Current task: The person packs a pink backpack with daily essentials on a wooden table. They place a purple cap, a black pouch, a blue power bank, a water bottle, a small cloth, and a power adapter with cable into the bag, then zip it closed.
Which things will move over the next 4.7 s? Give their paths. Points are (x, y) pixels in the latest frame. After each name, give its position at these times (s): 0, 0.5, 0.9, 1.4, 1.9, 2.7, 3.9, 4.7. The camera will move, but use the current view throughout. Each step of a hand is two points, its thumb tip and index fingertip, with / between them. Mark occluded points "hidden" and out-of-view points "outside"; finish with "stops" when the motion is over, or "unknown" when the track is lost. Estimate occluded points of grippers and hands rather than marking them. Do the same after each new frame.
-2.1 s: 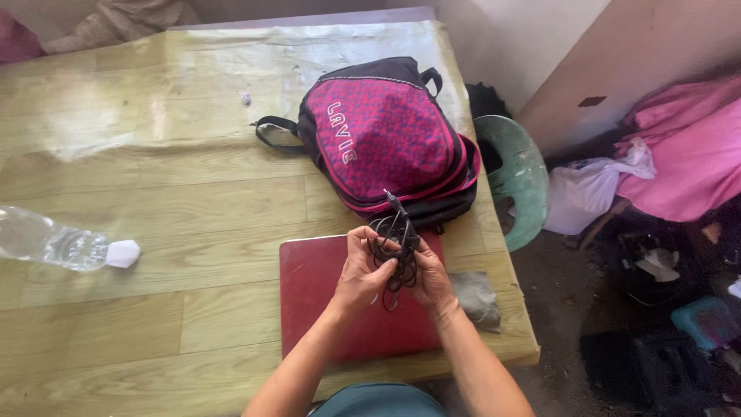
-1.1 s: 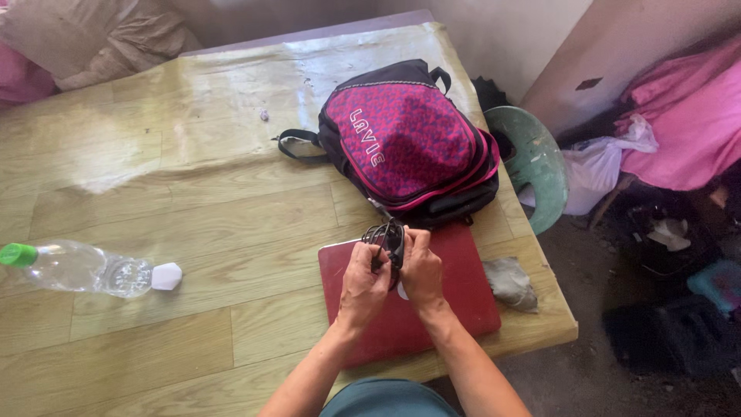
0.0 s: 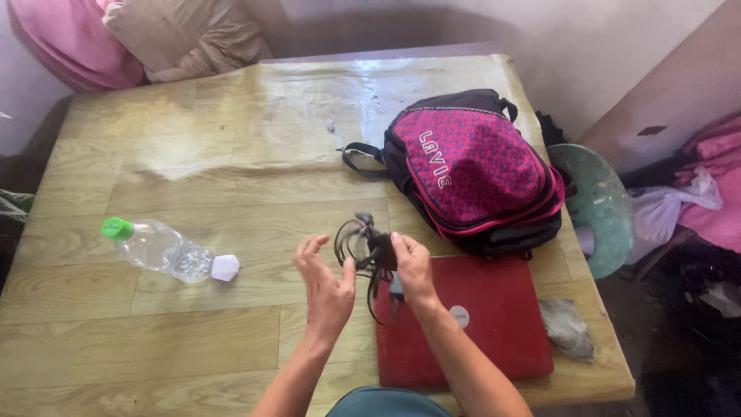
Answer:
black power adapter with cable: (377, 262) (383, 275) (386, 253) (381, 275) (371, 266) (382, 244) (374, 251) (371, 253)
left hand: (348, 260)/(326, 241) (391, 249)/(383, 247) (389, 260)/(371, 239) (372, 249)/(370, 245) (375, 227)/(371, 212) (374, 238)/(383, 232) (373, 244)/(379, 199) (351, 213)/(364, 218)
right hand: (393, 235)/(381, 246) (400, 247)/(389, 255) (411, 233)/(400, 241) (370, 279)/(379, 227) (369, 277)/(374, 231) (376, 268)/(383, 240) (383, 250)/(383, 235) (395, 241)/(390, 237)

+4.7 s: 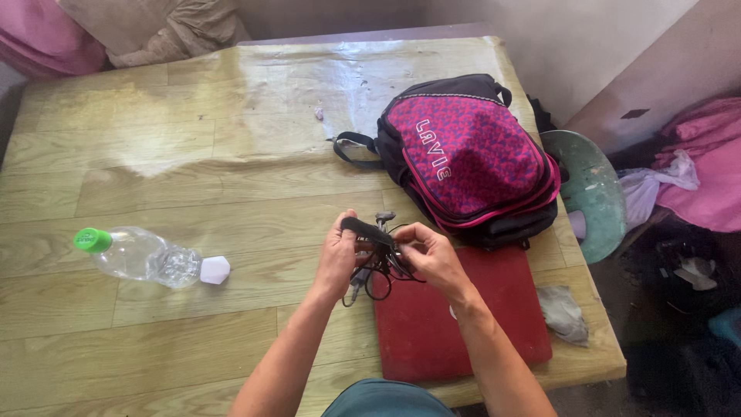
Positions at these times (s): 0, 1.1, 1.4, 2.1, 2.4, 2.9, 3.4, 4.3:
black power adapter with cable: (373, 257) (377, 252) (384, 266) (401, 254) (399, 259) (384, 285) (476, 299) (437, 304)
left hand: (351, 216)/(364, 220) (371, 228)/(367, 220) (385, 247)/(370, 211) (398, 238)/(396, 244) (400, 234)/(396, 233) (366, 215)/(373, 215) (436, 226)/(452, 227) (326, 218)/(331, 226)
right hand: (398, 245)/(393, 241) (401, 238)/(401, 236) (413, 227)/(411, 238) (453, 239)/(459, 218) (444, 262)/(449, 225) (549, 237)/(544, 239) (515, 265)/(527, 243) (574, 230)/(575, 226)

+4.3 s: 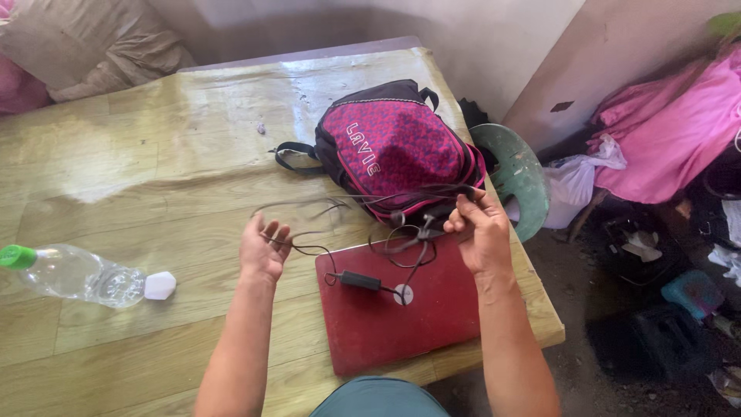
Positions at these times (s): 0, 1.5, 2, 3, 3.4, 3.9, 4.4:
black power adapter with cable: (360, 280) (372, 280) (369, 278) (365, 271) (395, 257) (404, 263) (415, 253)
left hand: (257, 215)/(264, 222) (388, 235)/(387, 248) (377, 239)/(368, 232) (330, 181)/(327, 174) (320, 206)/(316, 206) (327, 194)/(361, 200) (405, 249)/(408, 230)
right hand: (464, 196)/(464, 192) (403, 250)/(425, 203) (455, 205)/(456, 192) (406, 227)/(403, 229) (453, 186)/(446, 187) (404, 229)/(396, 234) (489, 209)/(478, 206)

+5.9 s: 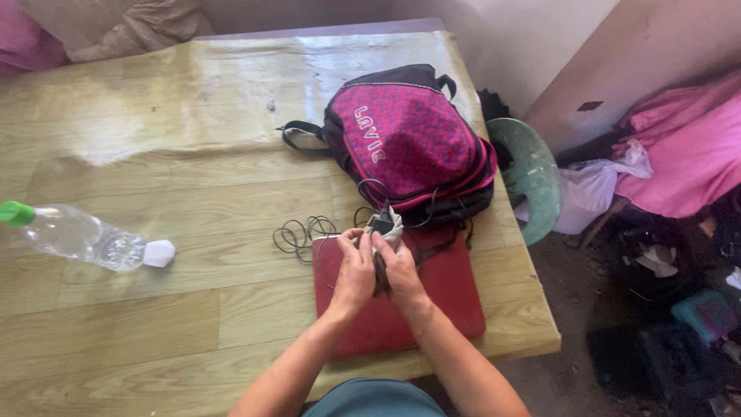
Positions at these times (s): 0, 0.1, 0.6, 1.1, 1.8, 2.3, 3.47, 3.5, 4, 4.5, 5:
black power adapter with cable: (380, 232) (369, 225) (332, 239) (307, 221) (280, 237) (275, 248) (305, 219) (305, 222) (142, 186) (200, 161) (128, 147)
small grey cloth: (390, 235) (372, 232) (304, 222) (274, 232) (293, 181) (281, 204) (294, 232) (295, 234) (314, 290) (264, 171) (329, 222)
left hand: (370, 237)/(363, 224) (354, 241)/(348, 234) (327, 245)/(332, 250) (288, 221)/(292, 217) (284, 254)/(279, 220) (287, 251)/(286, 243) (287, 217)/(296, 211) (291, 218)/(299, 212) (93, 183)/(156, 170) (174, 147)/(191, 143) (86, 122)/(102, 131)
right hand: (376, 235)/(371, 230) (369, 221)/(361, 223) (360, 184)/(341, 203) (326, 222)/(302, 230) (303, 225)/(290, 212) (324, 206)/(302, 194) (336, 202)/(307, 208) (329, 202)/(302, 210) (330, 301)/(333, 297) (314, 167)/(289, 160) (336, 219)/(340, 226)

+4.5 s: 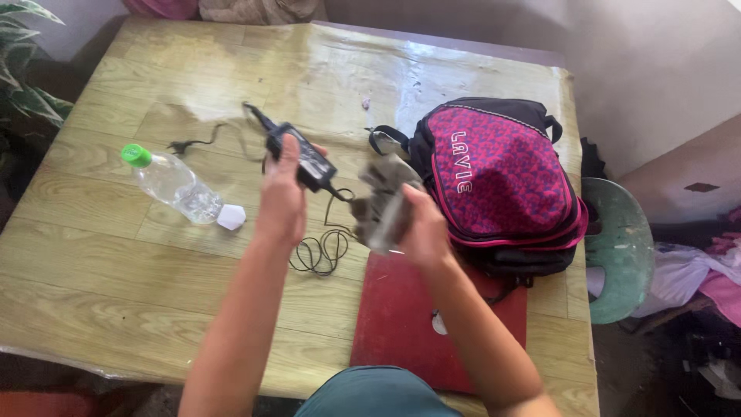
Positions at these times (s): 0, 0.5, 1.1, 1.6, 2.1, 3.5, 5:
black power adapter with cable: (302, 158) (245, 128) (310, 221) (320, 219) (319, 229) (329, 234) (340, 215)
small grey cloth: (384, 205) (416, 262) (455, 230) (427, 226) (453, 244) (457, 209) (404, 256)
left hand: (286, 140)/(298, 137) (218, 98)/(226, 107) (320, 228)/(301, 207) (382, 187)/(381, 203) (282, 161)/(287, 182) (321, 174)/(326, 185) (353, 207)/(352, 211)
right hand: (407, 192)/(382, 177) (407, 245)/(408, 253) (445, 209)/(442, 207) (413, 211)/(416, 215) (432, 225)/(439, 226) (456, 212)/(452, 196) (439, 201)/(436, 203)

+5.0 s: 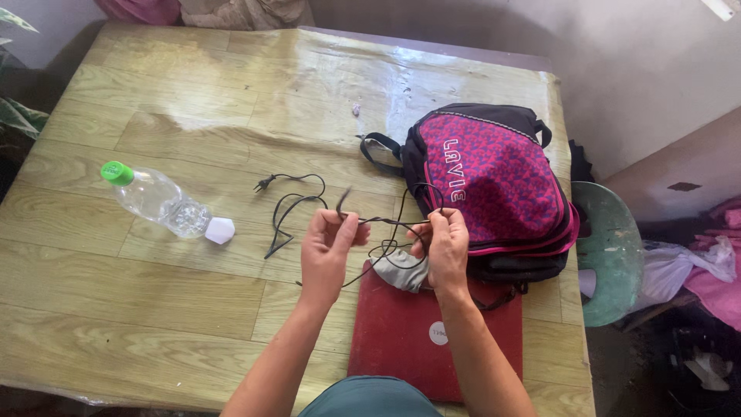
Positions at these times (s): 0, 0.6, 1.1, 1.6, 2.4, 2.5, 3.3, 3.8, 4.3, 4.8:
black power adapter with cable: (336, 229) (330, 240) (329, 242) (329, 241) (327, 233) (327, 235) (328, 246) stops
small grey cloth: (401, 270) (401, 270) (401, 270) (392, 267) (427, 227) (391, 244) (480, 229) (471, 242) (555, 224) (431, 253)
left hand: (349, 222)/(348, 225) (390, 243)/(383, 207) (251, 159)/(263, 163) (320, 191)/(333, 200) (382, 229)/(383, 229) (384, 229)/(386, 226) (296, 182)/(302, 159) (347, 188)/(348, 184) (227, 186)/(240, 196) (388, 205)/(405, 188)
right hand: (435, 211)/(432, 213) (421, 231)/(416, 239) (587, 173)/(575, 189) (407, 258)/(402, 250) (441, 220)/(427, 215) (408, 217)/(392, 225) (498, 197)/(473, 202) (483, 206)/(456, 219) (581, 189)/(550, 202) (428, 213)/(413, 225)

